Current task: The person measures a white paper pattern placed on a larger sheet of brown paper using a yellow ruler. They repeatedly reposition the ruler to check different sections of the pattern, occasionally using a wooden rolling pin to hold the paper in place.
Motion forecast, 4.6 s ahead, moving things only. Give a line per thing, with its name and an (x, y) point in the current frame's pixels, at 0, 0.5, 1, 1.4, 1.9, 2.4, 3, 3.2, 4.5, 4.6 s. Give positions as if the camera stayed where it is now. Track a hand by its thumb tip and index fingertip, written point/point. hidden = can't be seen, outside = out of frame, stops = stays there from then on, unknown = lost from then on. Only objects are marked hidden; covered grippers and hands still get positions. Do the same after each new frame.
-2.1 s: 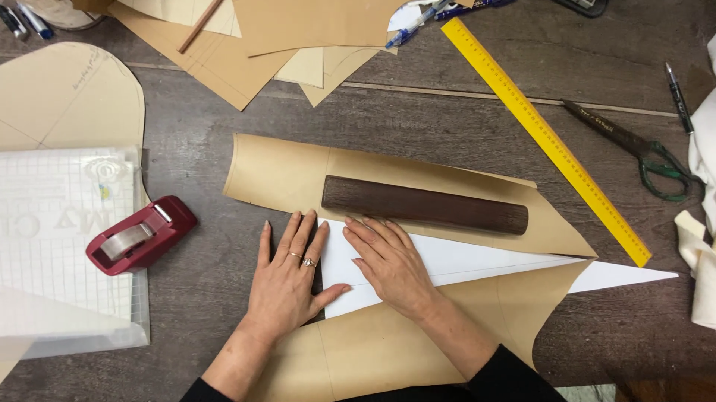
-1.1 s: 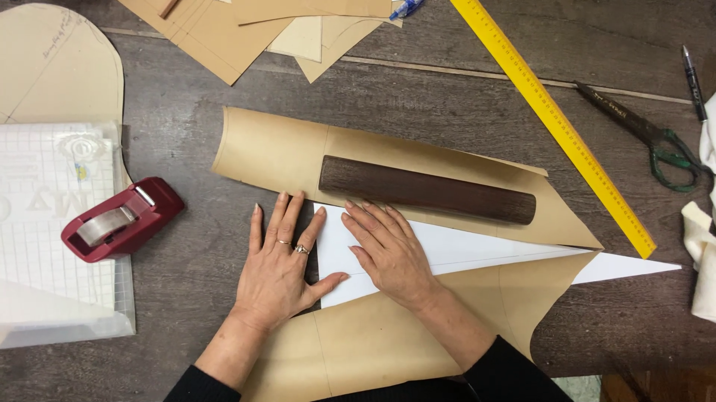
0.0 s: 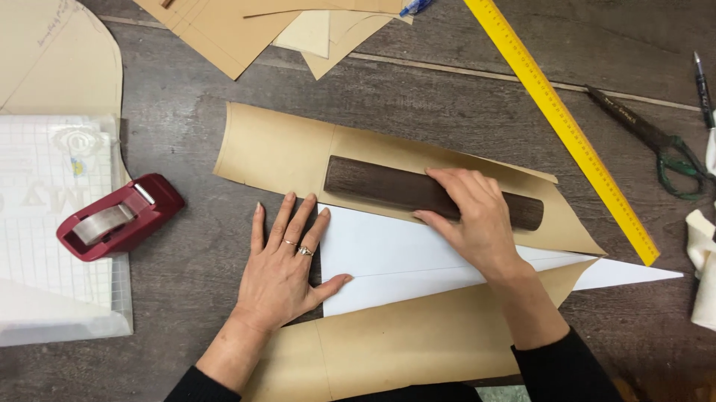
left hand: (351, 277)/(326, 211) (350, 278)/(325, 213) (350, 276)/(325, 210) (348, 276)/(324, 211) (349, 275)/(326, 212) (350, 275)/(327, 212) (349, 277)/(326, 215) (349, 277)/(326, 215) (359, 263)/(339, 219) (359, 264)/(336, 215)
right hand: (415, 212)/(429, 173) (412, 213)/(427, 176) (414, 213)/(428, 176) (366, 262)/(361, 238) (357, 259)/(350, 233) (358, 259)/(352, 234) (357, 259)/(352, 235) (355, 254)/(350, 230) (355, 251)/(347, 224) (354, 250)/(347, 224)

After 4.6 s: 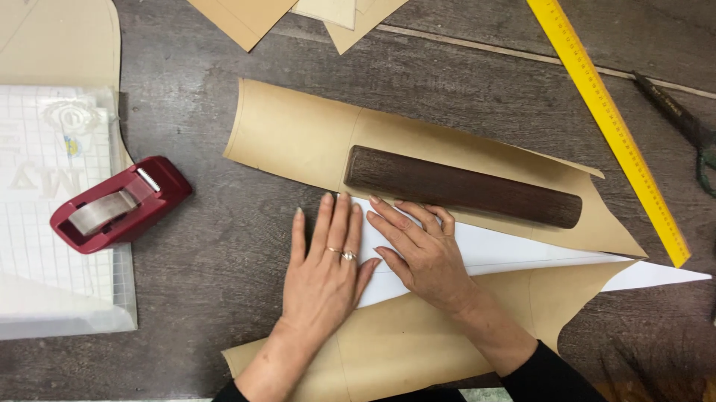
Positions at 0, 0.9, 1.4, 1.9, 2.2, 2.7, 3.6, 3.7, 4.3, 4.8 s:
left hand: (381, 259)/(358, 206) (366, 255)/(345, 202) (364, 254)/(345, 203) (366, 250)/(354, 202) (366, 247)/(365, 206) (362, 242)/(362, 203) (351, 236)/(353, 200) (352, 236)/(354, 201) (356, 240)/(360, 204) (358, 248)/(363, 208)
right hand: (377, 245)/(370, 216) (377, 235)/(364, 214) (379, 233)/(363, 212) (379, 234)/(366, 210) (375, 239)/(370, 208) (698, 285)/(687, 269) (631, 283)/(638, 262) (631, 282)/(638, 262) (694, 223)/(704, 204) (499, 219)/(515, 178)

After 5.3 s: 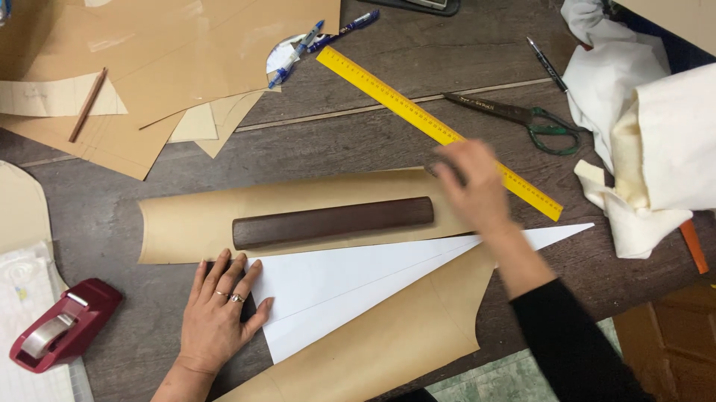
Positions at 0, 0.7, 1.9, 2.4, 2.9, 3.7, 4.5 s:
yellow ruler: (440, 133) hidden (422, 299) (298, 302) (275, 299) (282, 293) (301, 284)
left hand: (272, 299)/(259, 265) (270, 299)/(257, 266) (266, 294)/(259, 264) (256, 301)/(258, 265) (263, 303)/(258, 265) (268, 310)/(257, 263) (295, 293)/(260, 269)
right hand: (437, 166)/(437, 151) (493, 173)/(479, 162) (456, 306)/(444, 275) (345, 305)/(336, 274) (333, 295)/(327, 269) (363, 293)/(367, 271) (484, 252)/(481, 232)

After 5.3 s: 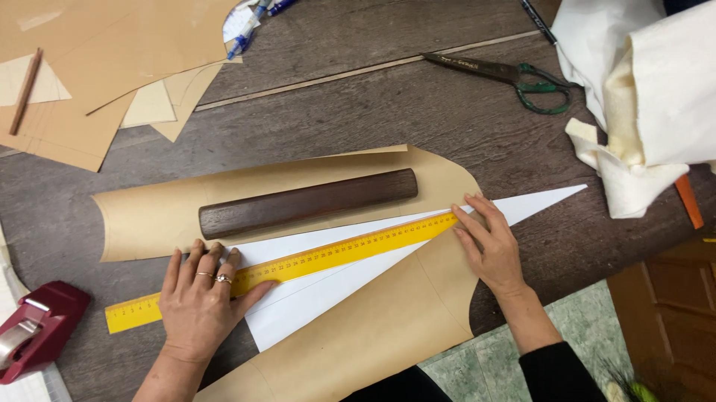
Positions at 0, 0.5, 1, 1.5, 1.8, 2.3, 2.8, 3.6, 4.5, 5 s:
left hand: (275, 281)/(234, 259) (259, 285)/(235, 253) (260, 284)/(241, 248) (240, 287)/(226, 247) (234, 287)/(220, 249) (235, 288)/(219, 249) (234, 289)/(219, 250) (235, 287)/(219, 249) (241, 283)/(226, 247) (255, 280)/(241, 244)
right hand: (459, 227)/(455, 206) (457, 227)/(453, 206) (458, 228)/(470, 199) (455, 224)/(473, 195) (457, 226)/(473, 195) (458, 226)/(473, 194) (457, 225)/(473, 193) (457, 225)/(478, 192) (457, 225)/(476, 194) (463, 225)/(467, 200)

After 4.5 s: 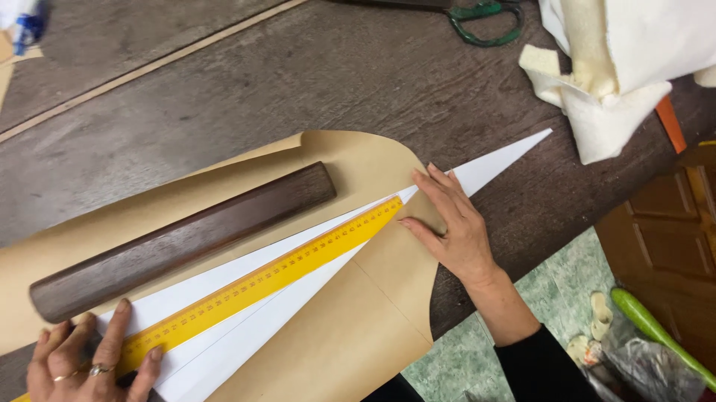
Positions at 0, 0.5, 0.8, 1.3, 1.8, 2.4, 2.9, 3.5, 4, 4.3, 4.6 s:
yellow ruler: (222, 303) (200, 316) (194, 319) (187, 322) (181, 325) (171, 322) (170, 321) (159, 328) (162, 325) (166, 324) (147, 334)
left hand: (154, 344)/(119, 309) (163, 344)/(128, 309) (159, 345)/(122, 310) (156, 344)/(123, 309) (130, 366)/(93, 333) (118, 360)/(91, 344) (113, 356)/(92, 340) (121, 354)/(97, 334) (123, 353)/(104, 328) (121, 356)/(104, 327) (134, 359)/(112, 321)
right hand: (403, 219)/(417, 179) (409, 219)/(407, 190) (300, 291)/(281, 270) (230, 314)/(206, 289) (226, 312)/(205, 290) (221, 309)/(195, 288) (219, 309)/(194, 291) (187, 345)/(156, 327) (160, 352)/(134, 329) (160, 351)/(138, 324) (104, 373)/(85, 349)

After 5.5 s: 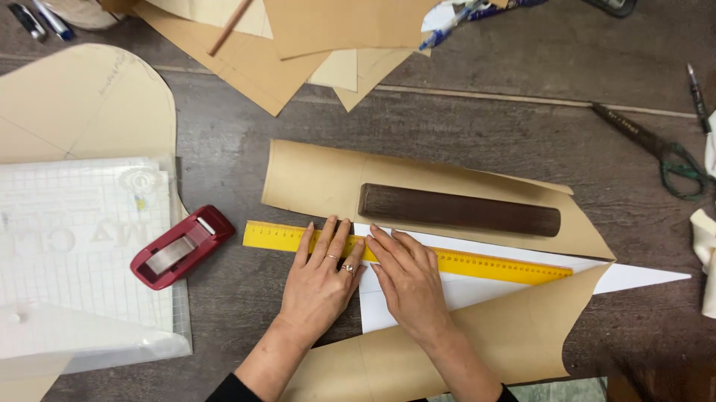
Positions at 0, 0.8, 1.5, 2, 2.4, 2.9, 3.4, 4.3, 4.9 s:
left hand: (364, 263)/(363, 239) (379, 266)/(363, 240) stops
right hand: (375, 266)/(367, 239) (380, 262)/(370, 240) (454, 232)/(457, 190) (454, 230)/(456, 193) (455, 230)/(456, 193) (400, 273)/(392, 252) (399, 271)/(392, 249) (376, 265)/(369, 237) (387, 263)/(385, 242)

